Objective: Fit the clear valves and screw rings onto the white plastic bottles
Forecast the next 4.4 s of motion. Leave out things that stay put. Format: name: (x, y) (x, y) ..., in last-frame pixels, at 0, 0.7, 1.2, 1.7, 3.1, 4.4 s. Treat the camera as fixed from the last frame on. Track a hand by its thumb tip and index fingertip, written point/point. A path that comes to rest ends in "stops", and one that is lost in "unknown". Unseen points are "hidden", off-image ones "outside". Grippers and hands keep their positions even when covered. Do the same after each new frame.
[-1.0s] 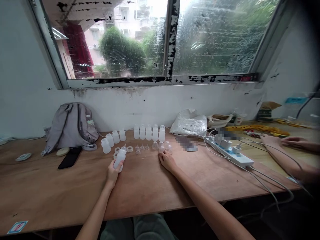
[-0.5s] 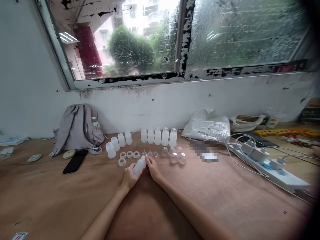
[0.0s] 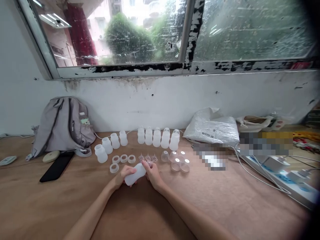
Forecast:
white plastic bottle: (134, 175) (129, 176) (130, 172) (136, 176) (134, 179) (131, 144)
white screw ring: (143, 169) (142, 169) (141, 160) (146, 164) (145, 166) (146, 172)
clear nipple valve: (143, 166) (146, 167) (145, 156) (149, 160) (147, 161) (146, 166)
left hand: (136, 169)/(137, 179) (131, 164)/(136, 182) (129, 162)/(139, 174) (134, 164)/(143, 178) (135, 170)/(142, 177) (132, 146)/(130, 138)
right hand: (143, 162)/(144, 168) (139, 172)/(137, 168) (151, 157)/(147, 160) (154, 156)/(154, 164) (149, 159)/(149, 154) (146, 162)/(145, 158)

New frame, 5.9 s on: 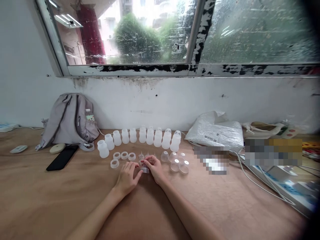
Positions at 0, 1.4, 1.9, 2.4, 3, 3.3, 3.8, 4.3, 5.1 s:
white screw ring: (145, 169) (135, 172) (135, 171) (129, 168) (122, 164) stops
clear nipple valve: (144, 164) (139, 169) (140, 168) (142, 165) (142, 162) stops
left hand: (141, 171)/(140, 168) (136, 177)/(138, 168) (135, 176)/(138, 167) (130, 172)/(130, 164) (122, 168)/(120, 159) (122, 167)/(121, 160) (121, 168)/(123, 162) (121, 168)/(122, 162) (122, 168)/(127, 163)
right hand: (144, 160)/(146, 160) (136, 173)/(137, 168) (141, 169)/(138, 168) (144, 169)/(143, 163) (150, 165)/(149, 160) (149, 163)/(148, 160) (150, 165)/(148, 159) (151, 165)/(148, 160) (143, 131)/(142, 123)

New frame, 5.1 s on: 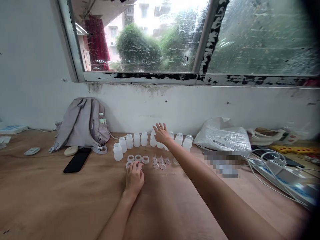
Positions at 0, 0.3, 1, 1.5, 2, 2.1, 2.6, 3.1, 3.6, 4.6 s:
white plastic bottle: (153, 140) (153, 141) (157, 183) (161, 189) (161, 187) (161, 187) (155, 179) (154, 178) (154, 178) (160, 189)
clear dome cap: hidden hidden (173, 178) (178, 178) (177, 176) (177, 176) (179, 163) (179, 168) stops
white screw ring: hidden hidden (170, 179) (175, 180) (175, 178) (174, 178) (168, 174) (167, 173) (167, 174) (173, 180)
clear nipple valve: hidden hidden hidden hidden hidden hidden (174, 172) (173, 171) (173, 172) (179, 177)
left hand: (140, 171)/(144, 166) (141, 171)/(145, 166) (164, 190)/(161, 176) (167, 182)/(167, 182) (166, 181)/(169, 184) (166, 180)/(168, 181) (159, 183)/(159, 171) (158, 182)/(158, 170) (158, 183)/(158, 171) (161, 178)/(165, 191)
right hand: (156, 135)/(154, 128) (155, 139)/(152, 135) (175, 169)/(174, 177) (183, 168)/(182, 179) (183, 168)/(181, 176) (183, 168)/(180, 176) (185, 163)/(186, 158) (182, 165)/(180, 162) (184, 166)/(181, 162) (171, 172)/(175, 183)

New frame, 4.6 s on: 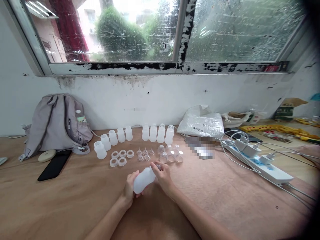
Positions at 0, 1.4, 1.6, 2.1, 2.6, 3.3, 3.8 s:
white plastic bottle: (143, 181) (136, 168) (132, 162) (131, 160) (135, 136) (137, 135) (136, 133)
white screw ring: (154, 171) (152, 162) (147, 170) stops
clear nipple valve: (158, 167) (155, 161) (149, 167) stops
left hand: (141, 171)/(146, 182) (132, 163)/(137, 164) (130, 162)/(133, 161) (133, 165)/(134, 160) (138, 141)/(134, 136) (138, 142)/(133, 139) (138, 140)/(135, 143)
right hand: (151, 163)/(155, 173) (158, 157)/(156, 156) (149, 165)/(147, 165) (146, 170)/(145, 172) (149, 169)/(148, 170) stops

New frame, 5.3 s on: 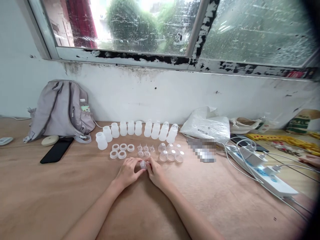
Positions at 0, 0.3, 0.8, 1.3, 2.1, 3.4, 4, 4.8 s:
white screw ring: (142, 165) (142, 165) (132, 155) stops
clear nipple valve: (145, 164) (146, 164) (155, 156) (153, 154) stops
left hand: (144, 170)/(143, 161) (142, 169)/(143, 161) (132, 159)/(130, 154) (130, 158)/(129, 152) (129, 159)/(131, 155) (128, 159)/(130, 155) stops
right hand: (148, 163)/(144, 164) (149, 167)/(145, 162) (157, 159)/(155, 153) (155, 156)/(153, 154) (154, 155)/(154, 156) (153, 154)/(155, 152) (158, 151)/(156, 150) (149, 130)/(148, 124)

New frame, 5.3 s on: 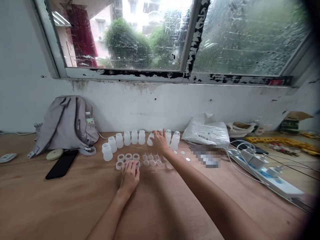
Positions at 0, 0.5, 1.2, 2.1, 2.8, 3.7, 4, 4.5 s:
white plastic bottle: (150, 140) (152, 170) (156, 182) (148, 175) (152, 179) (148, 176) (150, 178) (150, 179)
clear dome cap: (159, 147) (170, 170) (168, 177) (181, 163) (185, 174) (176, 174) stops
white screw ring with clear valve: hidden (165, 171) (165, 178) (156, 169) (160, 175) (157, 170) (159, 171) (161, 171)
left hand: (137, 168)/(140, 163) (149, 175)/(147, 165) (160, 190)/(158, 172) (151, 179)/(150, 165) (156, 185)/(154, 170) (153, 180)/(150, 166) (155, 182)/(151, 168) (158, 184)/(156, 172)
right hand: (152, 137)/(152, 132) (171, 164)/(167, 165) (168, 167)/(169, 177) (176, 160)/(177, 158) (185, 171)/(189, 168) (153, 162)/(156, 168) (154, 166)/(156, 171) (155, 166)/(159, 172)

